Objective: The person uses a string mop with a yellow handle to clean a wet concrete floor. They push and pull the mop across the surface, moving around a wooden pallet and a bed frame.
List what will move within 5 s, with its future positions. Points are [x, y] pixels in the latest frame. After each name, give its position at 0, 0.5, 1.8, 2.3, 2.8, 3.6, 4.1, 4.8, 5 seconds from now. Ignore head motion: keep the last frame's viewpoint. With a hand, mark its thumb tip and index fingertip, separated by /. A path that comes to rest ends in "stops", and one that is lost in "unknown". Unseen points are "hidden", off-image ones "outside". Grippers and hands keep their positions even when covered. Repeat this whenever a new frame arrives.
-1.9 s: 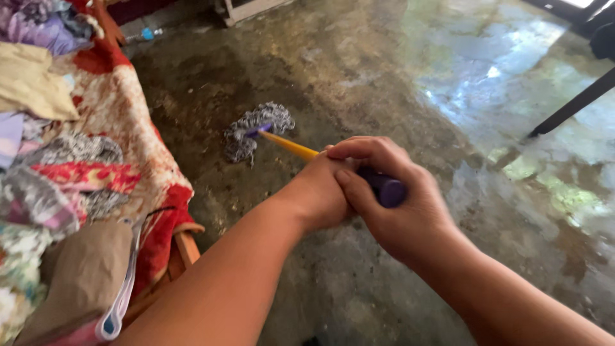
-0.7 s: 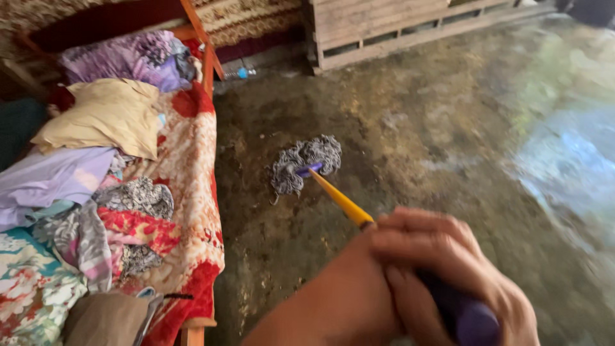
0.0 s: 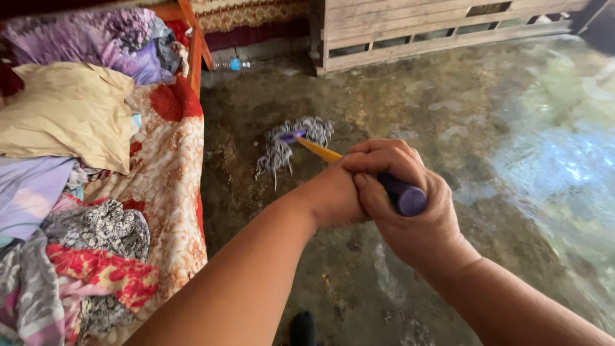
string mop with yellow handle: [323, 153] [263, 87] outside outside [240, 7] [316, 68] [310, 76] [276, 39] [278, 31]
left hand: [400, 203]/[416, 182] [330, 141]/[345, 107] [306, 40]/[313, 27] [277, 37]/[289, 32] [278, 44]/[288, 34] [356, 123]/[363, 113] [344, 138]/[355, 135] [305, 73]/[311, 79] [309, 60]/[315, 65]
right hand: [364, 184]/[355, 171] [291, 100]/[283, 88] [281, 9]/outside [249, 7]/outside [248, 15]/[245, 0] [332, 100]/[335, 81] [316, 116]/[319, 94] [275, 60]/[276, 42] [280, 48]/[280, 31]

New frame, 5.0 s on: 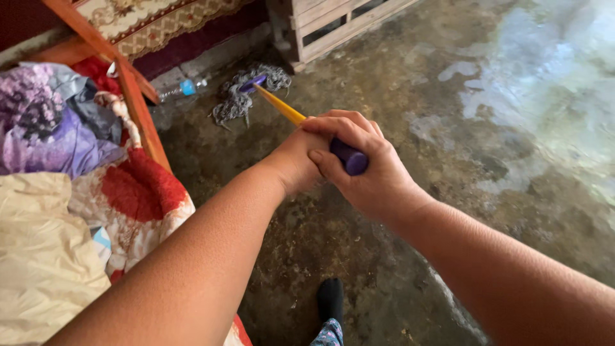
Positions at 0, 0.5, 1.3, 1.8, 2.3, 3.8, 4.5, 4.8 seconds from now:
string mop with yellow handle: [288, 111] [389, 179] outside [528, 133] [460, 130] outside [515, 141] [482, 121]
left hand: [352, 140]/[359, 141] [437, 211]/[438, 192] [614, 274]/outside [530, 199]/[530, 189] [471, 203]/[465, 197] outside [499, 157]/[511, 171] [501, 167]/[494, 179]
right hand: [316, 160]/[309, 128] [477, 270]/[468, 236] outside [552, 228]/[570, 220] [473, 226]/[488, 220] outside [527, 229]/[533, 225] [527, 225]/[531, 225]

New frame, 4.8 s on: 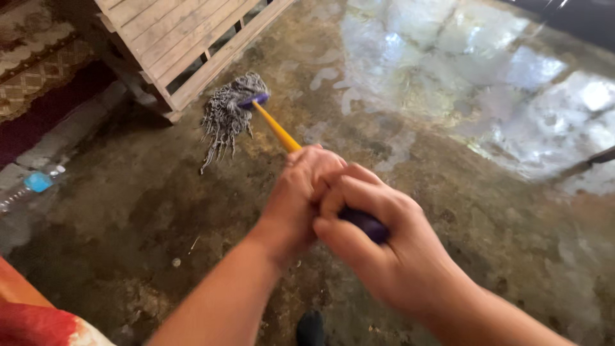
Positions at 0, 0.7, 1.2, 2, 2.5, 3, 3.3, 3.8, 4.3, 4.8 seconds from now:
string mop with yellow handle: [283, 135] [326, 175] [349, 165] [218, 64] [246, 36] [224, 51] outside outside [174, 25] [144, 79]
left hand: [331, 168]/[333, 180] [362, 171]/[363, 201] [434, 232]/[424, 230] [275, 109]/[267, 125] [295, 81]/[300, 81] [279, 113]/[270, 104] [298, 61]/[295, 55] [290, 49]/[296, 43] [215, 96]/[220, 89] [135, 162]/[141, 151]
right hand: [330, 233]/[337, 229] [390, 285]/[392, 284] [413, 284]/[412, 288] [241, 153]/[244, 159] [262, 86]/[263, 95] [252, 119]/[267, 138] [242, 30]/[255, 50] [241, 15]/[244, 23] [144, 70]/[146, 81] [82, 184]/[79, 197]

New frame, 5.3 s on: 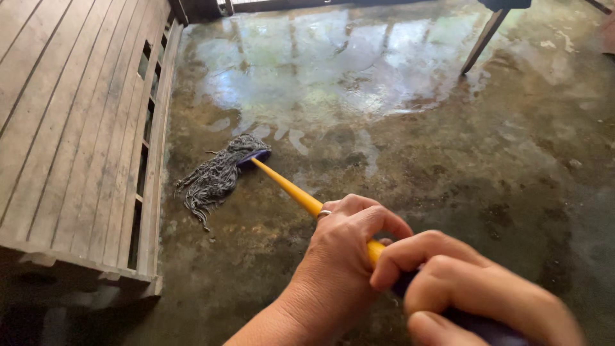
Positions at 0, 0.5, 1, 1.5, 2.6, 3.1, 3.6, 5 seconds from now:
string mop with yellow handle: [300, 196] [232, 136] [196, 114] [227, 147] [230, 127] [263, 151] [250, 113] [240, 122]
left hand: [403, 259]/[400, 242] [295, 185]/[294, 177] [264, 151]/[263, 151] [298, 194]/[295, 177] [310, 169]/[311, 150] [354, 209]/[352, 200] [301, 176]/[308, 167] [285, 193]/[284, 186]
right hand: [417, 323]/[445, 331] [263, 201]/[267, 206] [231, 173]/[234, 180] [303, 242]/[310, 249] [269, 170]/[263, 183] [313, 229]/[313, 243] [266, 169]/[268, 173] [271, 209]/[282, 212]

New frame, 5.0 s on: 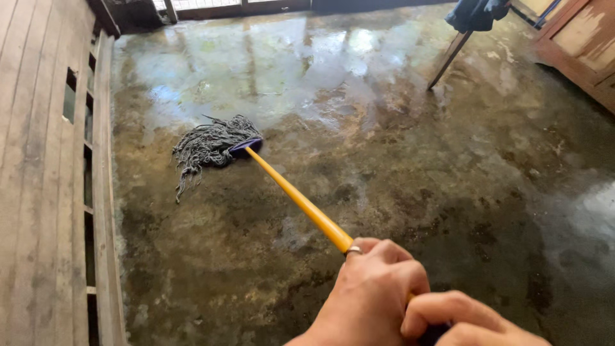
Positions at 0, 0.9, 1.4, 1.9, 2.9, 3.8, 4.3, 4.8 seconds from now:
string mop with yellow handle: [311, 210] [354, 192] [483, 211] [395, 106] [301, 44] [381, 68] [531, 77] [582, 57]
left hand: [418, 316]/[413, 305] [443, 250]/[430, 236] [597, 281]/[572, 275] [440, 167]/[438, 163] [348, 106]/[346, 99] [428, 122]/[420, 118] [586, 117]/[569, 116] outside/[598, 75]
right hand: outside [486, 270]/[479, 292] outside [473, 167]/[476, 176] [359, 83]/[360, 93] [456, 103]/[444, 104] outside outside

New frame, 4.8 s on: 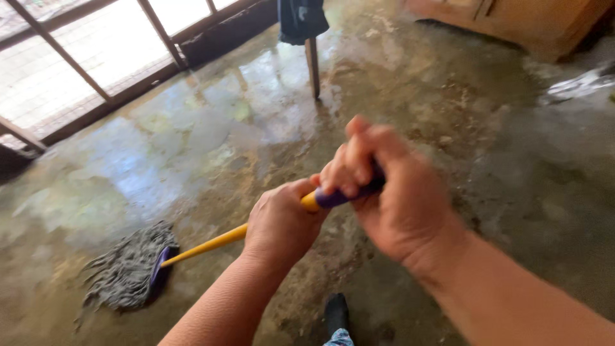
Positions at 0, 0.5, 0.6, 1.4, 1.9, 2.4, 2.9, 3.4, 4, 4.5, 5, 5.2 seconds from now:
string mop with yellow handle: [229, 237] [282, 176] [277, 180] [451, 116] [436, 118] [399, 146] [279, 129] [278, 127] [265, 133] [416, 100] [400, 98] [367, 119]
left hand: [334, 197]/[322, 192] [372, 177]/[355, 172] [357, 183]/[343, 180] [558, 94]/[532, 99] [463, 129]/[455, 129] [492, 123]/[485, 132] [343, 148]/[335, 149] [370, 93]/[355, 102] [321, 135]/[311, 137] [518, 69]/[498, 78] [468, 83]/[450, 84] [432, 119]/[418, 119]
right hand: [362, 110]/[369, 164] [423, 88]/[433, 123] [391, 113]/[405, 141] outside [521, 47]/[541, 75] [519, 111]/[522, 117] [333, 109]/[345, 120] [372, 71]/[379, 85] [318, 102]/[328, 115] [502, 52]/[504, 64] [462, 69]/[462, 76] [425, 103]/[427, 110]

